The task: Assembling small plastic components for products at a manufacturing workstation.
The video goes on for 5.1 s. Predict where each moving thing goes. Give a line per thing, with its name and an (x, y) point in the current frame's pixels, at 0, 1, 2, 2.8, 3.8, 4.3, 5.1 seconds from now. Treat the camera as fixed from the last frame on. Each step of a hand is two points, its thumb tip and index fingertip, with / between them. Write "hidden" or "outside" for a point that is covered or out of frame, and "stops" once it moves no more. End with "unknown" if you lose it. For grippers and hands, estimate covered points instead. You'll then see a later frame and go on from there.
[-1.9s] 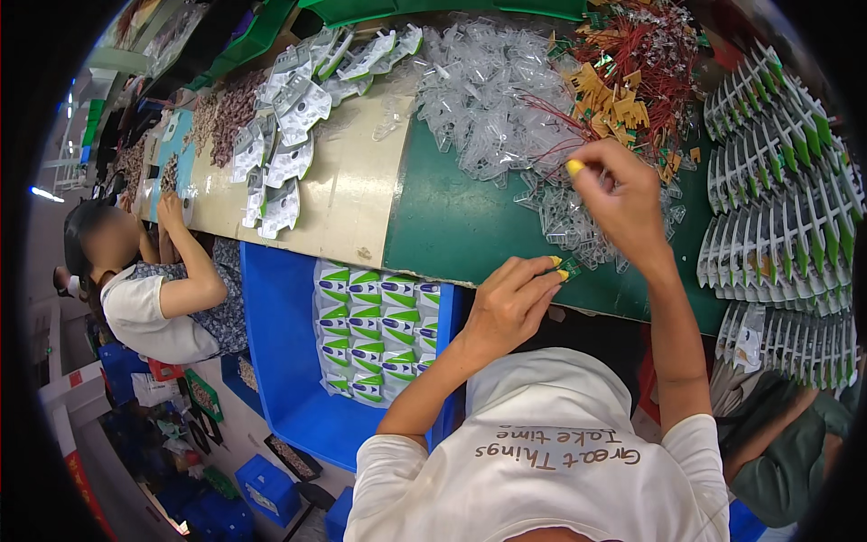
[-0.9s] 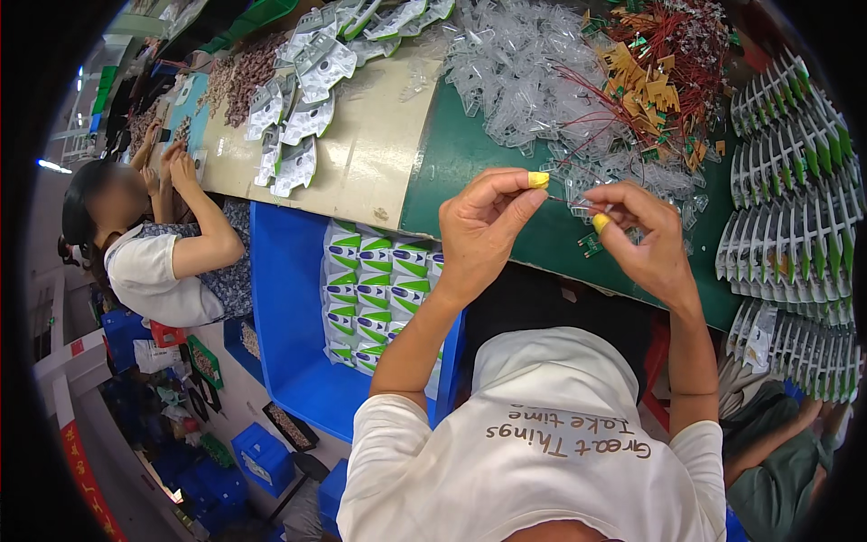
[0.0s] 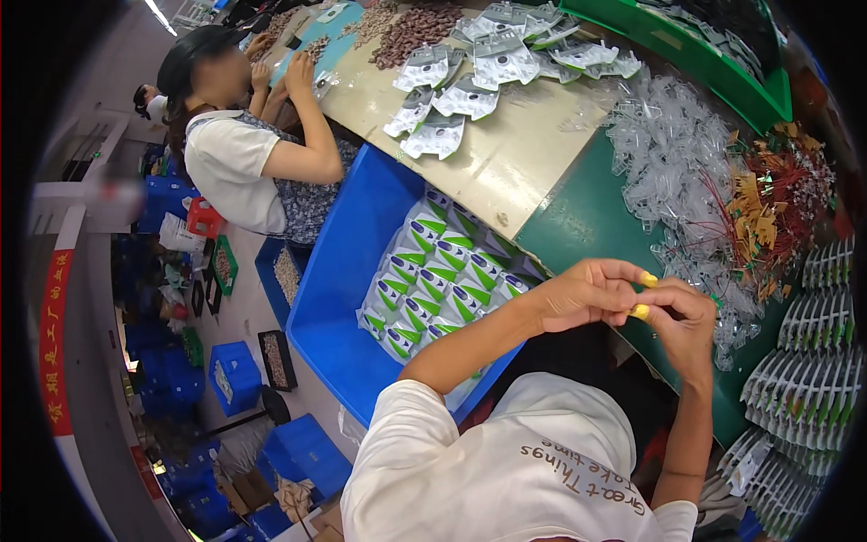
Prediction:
green circuit board with red wires: hidden (645, 302) hidden hidden hidden (605, 322) (597, 318)
white and grey plastic housing: hidden (600, 290) (606, 294) (611, 306) (616, 307) stops
left hand: (629, 297)/(645, 277) (578, 319)/(593, 308) (624, 194)/(627, 168) (585, 288)/(606, 277) (605, 293)/(631, 263) (595, 297)/(640, 274) (594, 301)/(629, 289)
right hand: (640, 303)/(639, 294) (657, 311)/(659, 305) (626, 315)/(626, 299) (631, 312)/(629, 297) (630, 319)/(637, 303) (640, 334)/(636, 315) (641, 281)/(645, 297)

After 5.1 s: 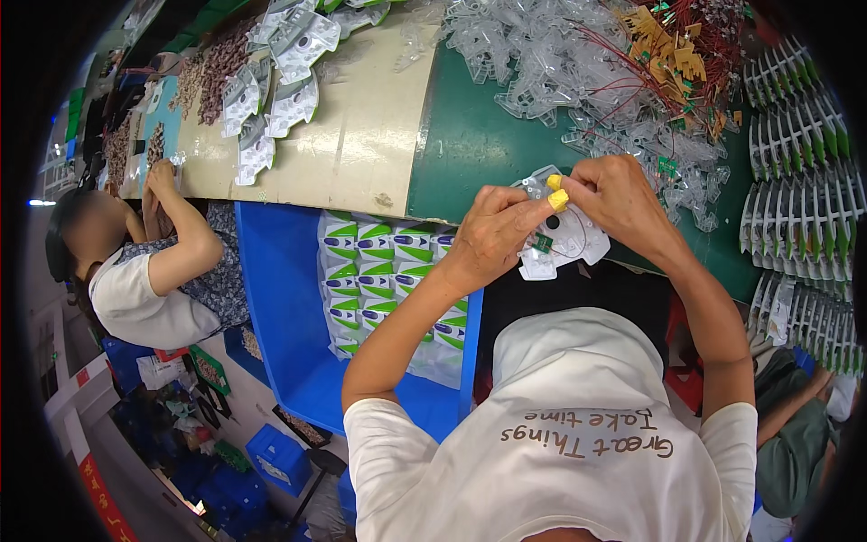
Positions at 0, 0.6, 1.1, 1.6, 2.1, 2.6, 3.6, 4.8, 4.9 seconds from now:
green circuit board with red wires: (540, 243) (551, 242) (748, 332) (764, 316) hidden hidden hidden hidden hidden
white and grey plastic housing: (558, 226) (571, 228) (773, 325) (789, 313) stops
clear plastic cover: (542, 186) (548, 184) (769, 286) (778, 288) hidden hidden hidden hidden hidden
left hand: (528, 226)/(557, 198) (534, 216)/(554, 196) (595, 211)/(614, 186) (591, 224)/(606, 208) (643, 248)/(657, 230) (624, 195)/(640, 177) (612, 203)/(615, 181) (609, 226)/(614, 198) (593, 210)/(601, 184)
right hand: (566, 181)/(581, 194) (611, 242)/(617, 248) (774, 352)/(761, 361) (784, 362)/(770, 362) (680, 142)/(681, 127) (704, 121)/(697, 111) (689, 242)/(689, 234) (618, 224)/(615, 217) (603, 219)/(599, 211)

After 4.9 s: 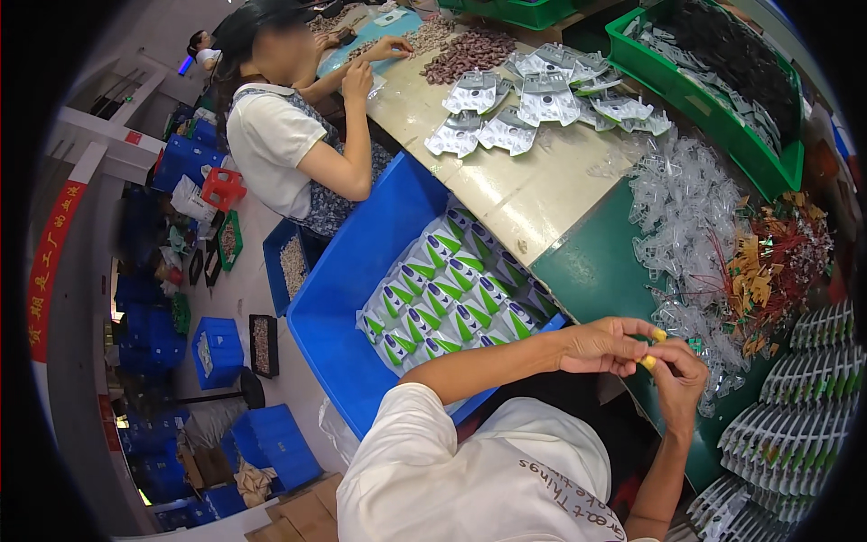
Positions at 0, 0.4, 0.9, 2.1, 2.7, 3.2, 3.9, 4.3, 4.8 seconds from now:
green circuit board with red wires: hidden hidden hidden hidden hidden hidden hidden (631, 408) (605, 379)
white and grey plastic housing: (508, 131) (508, 131) (543, 204) (605, 344) (608, 348) (606, 348) (612, 351) stops
clear plastic cover: hidden hidden hidden (655, 266) (610, 300) (621, 323) stops
left hand: (645, 348)/(658, 338) (541, 198)/(544, 165) (542, 228)/(547, 221) (635, 267)/(647, 260) (577, 313)/(600, 303) (589, 342)/(611, 330) (599, 345)/(619, 327) (598, 345)/(641, 327) (596, 344)/(634, 320)
right hand: (645, 360)/(647, 353) (662, 370)/(666, 368) (658, 378)/(660, 377) (618, 367)/(619, 343) (628, 365)/(624, 343) (629, 360)/(624, 342) (626, 364)/(634, 351) (633, 387)/(637, 365) (614, 392)/(618, 375)

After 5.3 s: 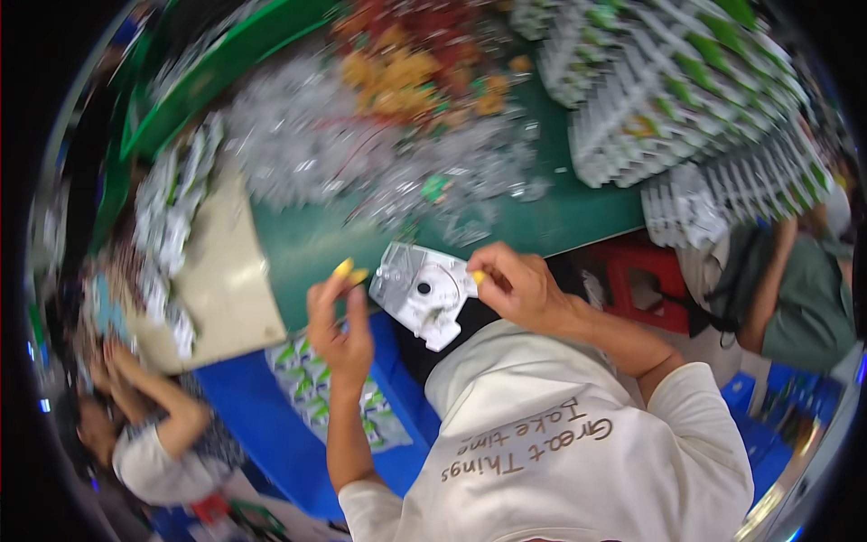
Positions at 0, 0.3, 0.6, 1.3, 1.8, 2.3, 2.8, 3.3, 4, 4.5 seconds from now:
green circuit board with red wires: (450, 291) (662, 266) (707, 234) hidden hidden hidden hidden hidden hidden hidden
white and grey plastic housing: (424, 290) (639, 253) (698, 214) (712, 207) stops
clear plastic cover: (394, 275) (626, 217) (693, 185) (703, 173) hidden hidden hidden hidden hidden hidden
green circuit board with red wires: hidden hidden hidden hidden hidden hidden (438, 235) (479, 234) hidden hidden
left hand: (355, 289)/(343, 266) (406, 256)/(402, 237) (449, 254)/(451, 237) (421, 261)/(422, 251) (450, 251)/(449, 239) (453, 250)/(452, 238) (437, 244)/(437, 233) (471, 247)/(469, 224) (465, 248)/(455, 233) (255, 175)/(232, 153)
right hand: (486, 279)/(480, 264) (681, 276)/(690, 266) (729, 247)/(736, 236) (523, 250)/(523, 234) (490, 162)/(485, 151) (463, 161)/(443, 151) (534, 126)/(512, 163) (524, 183)/(529, 246) (484, 246)/(472, 237) (481, 190)/(478, 184)

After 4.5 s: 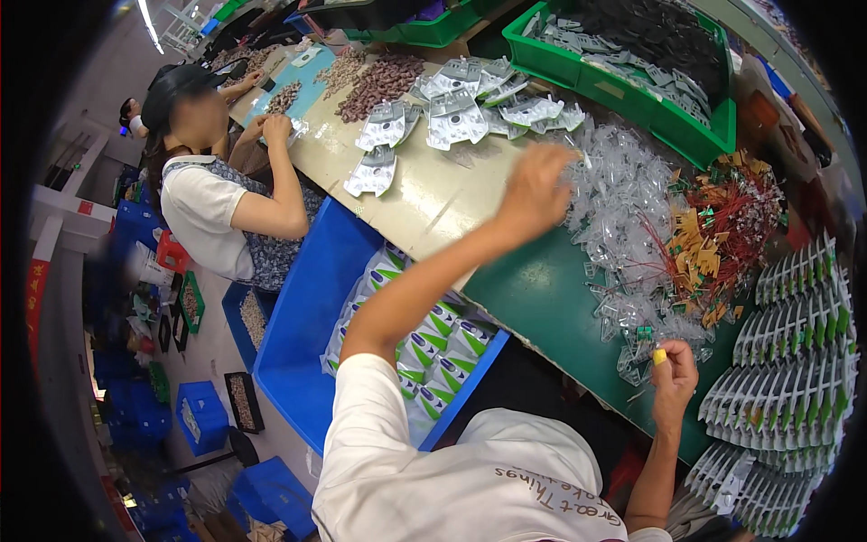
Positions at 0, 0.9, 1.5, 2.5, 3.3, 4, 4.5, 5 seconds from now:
white and grey plastic housing: hidden (569, 352) (558, 352) (578, 370) (580, 370) (583, 376) (586, 377) (592, 378)
clear plastic cover: hidden hidden hidden (539, 288) (566, 354) (593, 349) stops
left hand: (567, 184)/(575, 156) (541, 385)/(557, 374) (556, 323)/(558, 314) (525, 284)/(535, 264) (549, 362)/(560, 347) (571, 372)/(582, 360) (575, 370)/(611, 349) (573, 369)/(613, 348)
right hand: (656, 353)/(658, 349) (599, 374)/(603, 368) (572, 367)/(571, 356) (599, 386)/(596, 367) (601, 383)/(598, 366) (603, 375)/(607, 366) (593, 396)/(606, 377) (586, 412)/(589, 397)

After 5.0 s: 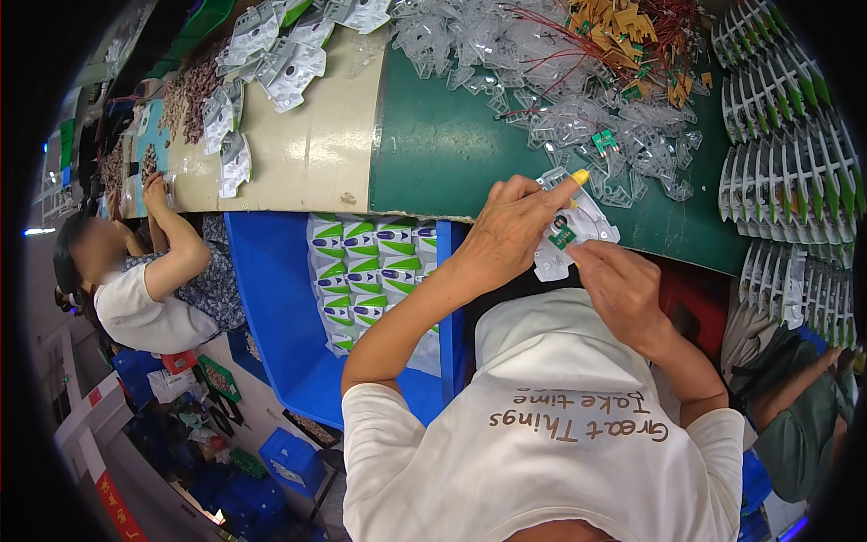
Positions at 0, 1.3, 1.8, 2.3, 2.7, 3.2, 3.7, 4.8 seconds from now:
green circuit board with red wires: (561, 236) (782, 303) (798, 306) hidden hidden hidden hidden hidden
white and grey plastic housing: (569, 225) (789, 297) (805, 292) stops
clear plastic cover: (557, 184) (791, 263) (807, 269) hidden hidden hidden hidden hidden
green circuit board with red wires: (604, 141) (604, 141) (604, 141) (558, 129) (521, 123) (584, 180) hidden (564, 199)
white and grey plastic housing: hidden hidden hidden (226, 163) (226, 163) (226, 163) (226, 163) (295, 166)
left hand: (544, 223)/(574, 177) (569, 196)/(576, 184) (582, 206)/(588, 195) (585, 214)/(588, 205) (577, 213)/(580, 202) (549, 190)/(548, 169) (571, 196)/(565, 174) (329, 190)/(321, 179)
right hand: (585, 267)/(577, 249) (799, 334)/(804, 333) (786, 333)/(795, 329) (578, 137)/(573, 120) (542, 130)/(539, 120) (611, 192)/(611, 181) (597, 198)/(593, 185) (581, 204)/(578, 197)

